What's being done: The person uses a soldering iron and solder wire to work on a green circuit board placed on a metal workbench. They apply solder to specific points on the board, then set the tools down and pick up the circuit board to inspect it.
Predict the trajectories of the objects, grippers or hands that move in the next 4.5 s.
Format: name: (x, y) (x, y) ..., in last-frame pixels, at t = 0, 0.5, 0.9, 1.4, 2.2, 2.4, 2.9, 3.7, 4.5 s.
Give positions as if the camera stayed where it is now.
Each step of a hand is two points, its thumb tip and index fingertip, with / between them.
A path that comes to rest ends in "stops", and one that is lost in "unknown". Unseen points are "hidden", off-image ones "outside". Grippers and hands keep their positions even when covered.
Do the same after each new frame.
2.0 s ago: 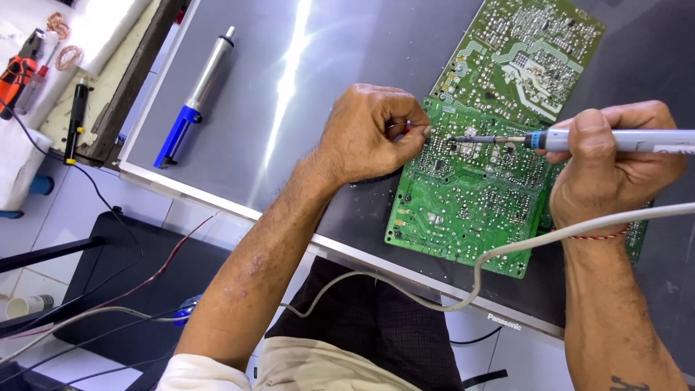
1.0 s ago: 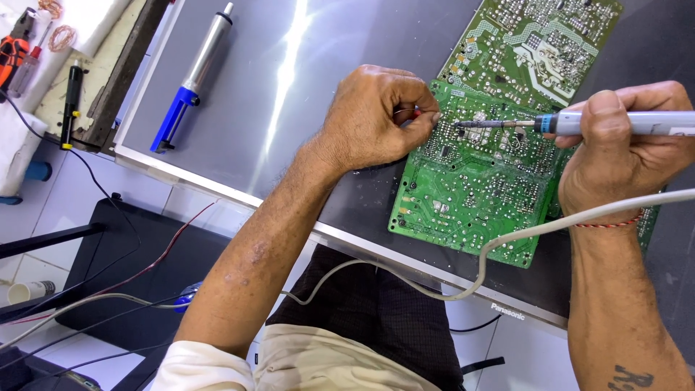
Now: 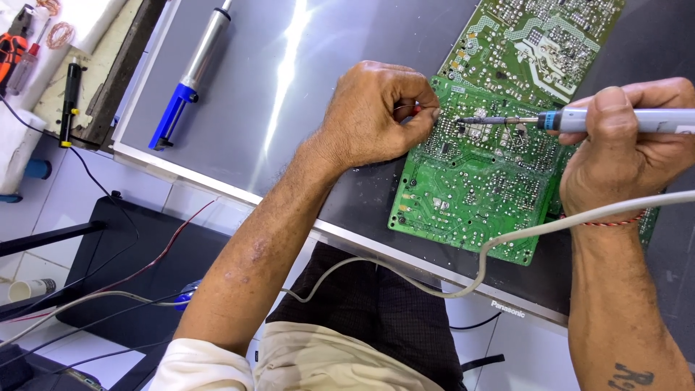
grey soldering iron: (581, 121) (583, 121) (595, 116) (588, 136) (592, 190) (591, 233) (558, 242) (545, 242) (537, 239)
short piece of solder wire: (437, 111) (426, 107) (423, 103) (416, 106) (416, 106) (415, 102) (389, 191) (407, 198) (408, 197)
left hand: (424, 111)/(434, 118) (421, 108)/(427, 120) (419, 108)/(423, 118) (415, 113)/(419, 122) (419, 109)/(421, 118) (415, 108)/(417, 118) (387, 194)/(389, 194) (400, 204)/(398, 200) (396, 199)/(397, 201)
right hand: (610, 93)/(611, 109) (614, 92)/(613, 107) (637, 93)/(641, 106) (625, 111)/(628, 133) (636, 176)/(625, 186) (632, 234)/(629, 230) (580, 233)/(586, 241) (570, 229)/(570, 240) (557, 226)/(560, 236)

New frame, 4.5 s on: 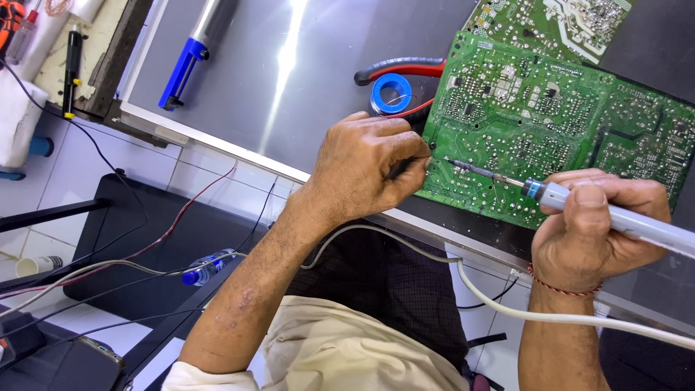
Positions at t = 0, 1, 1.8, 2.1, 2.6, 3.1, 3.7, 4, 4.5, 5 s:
left hand: (418, 160)/(419, 163) (419, 157)/(416, 165) (421, 160)/(420, 163) (421, 161)/(420, 162) (421, 162)/(420, 163) (422, 159)/(418, 163) (424, 159)/(421, 161) (421, 161)/(419, 160) (417, 160)/(415, 157) (400, 168)/(402, 170)
right hand: (589, 185)/(589, 198) (590, 188)/(592, 198) (587, 185)/(588, 193) (587, 184)/(590, 191) (589, 186)/(593, 193) (591, 187)/(595, 196) (590, 185)/(592, 194) (590, 187)/(591, 194) (606, 185)/(605, 201) (577, 192)/(577, 202)

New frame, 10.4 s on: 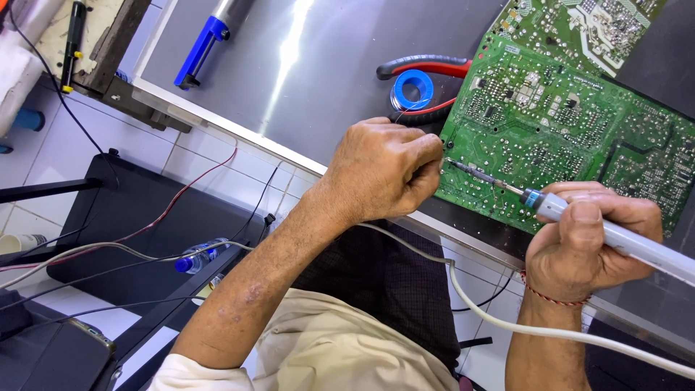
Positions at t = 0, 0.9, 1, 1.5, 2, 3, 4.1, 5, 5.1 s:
left hand: (424, 165)/(419, 170) (426, 163)/(423, 168) (426, 163)/(423, 168) (424, 161)/(423, 168) (423, 161)/(420, 169) (432, 136)/(431, 136) (433, 159)/(422, 158) stops

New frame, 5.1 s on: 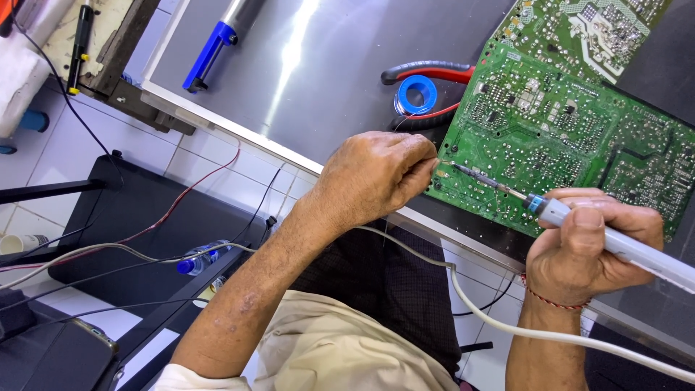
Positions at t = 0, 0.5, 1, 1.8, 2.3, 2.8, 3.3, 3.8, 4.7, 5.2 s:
short piece of solder wire: (440, 162) (437, 163) (435, 161) (425, 166) stops
left hand: (433, 163)/(423, 164) (428, 165)/(418, 170) (426, 166)/(416, 167) (428, 197)/(453, 142) stops

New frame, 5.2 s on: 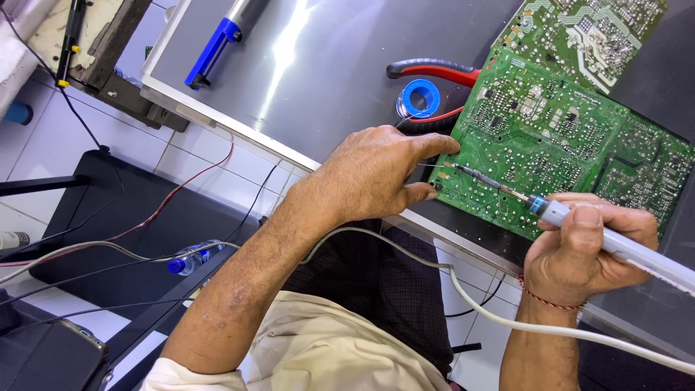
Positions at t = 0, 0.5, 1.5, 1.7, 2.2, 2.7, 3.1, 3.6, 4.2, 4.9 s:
grey soldering iron: (569, 218) (565, 224) (580, 234) (584, 254) (602, 289) outside outside outside outside outside
short piece of solder wire: (430, 165) (430, 165) (432, 165) (432, 166) (437, 172) (469, 183) (463, 176) (466, 177) stops
left hand: (431, 197)/(455, 146) (430, 196)/(454, 147) (432, 198)/(455, 147) (432, 196)/(456, 146) (428, 197)/(458, 150) (444, 186)/(443, 152) (433, 167)/(434, 145) (405, 146)/(412, 139) (386, 120)/(397, 112) (386, 104)/(431, 106)
right hand: (587, 208)/(587, 217) (584, 214)/(582, 224) (601, 227)/(604, 232) (596, 255)/(596, 244) (616, 292)/(608, 276) outside outside outside outside outside

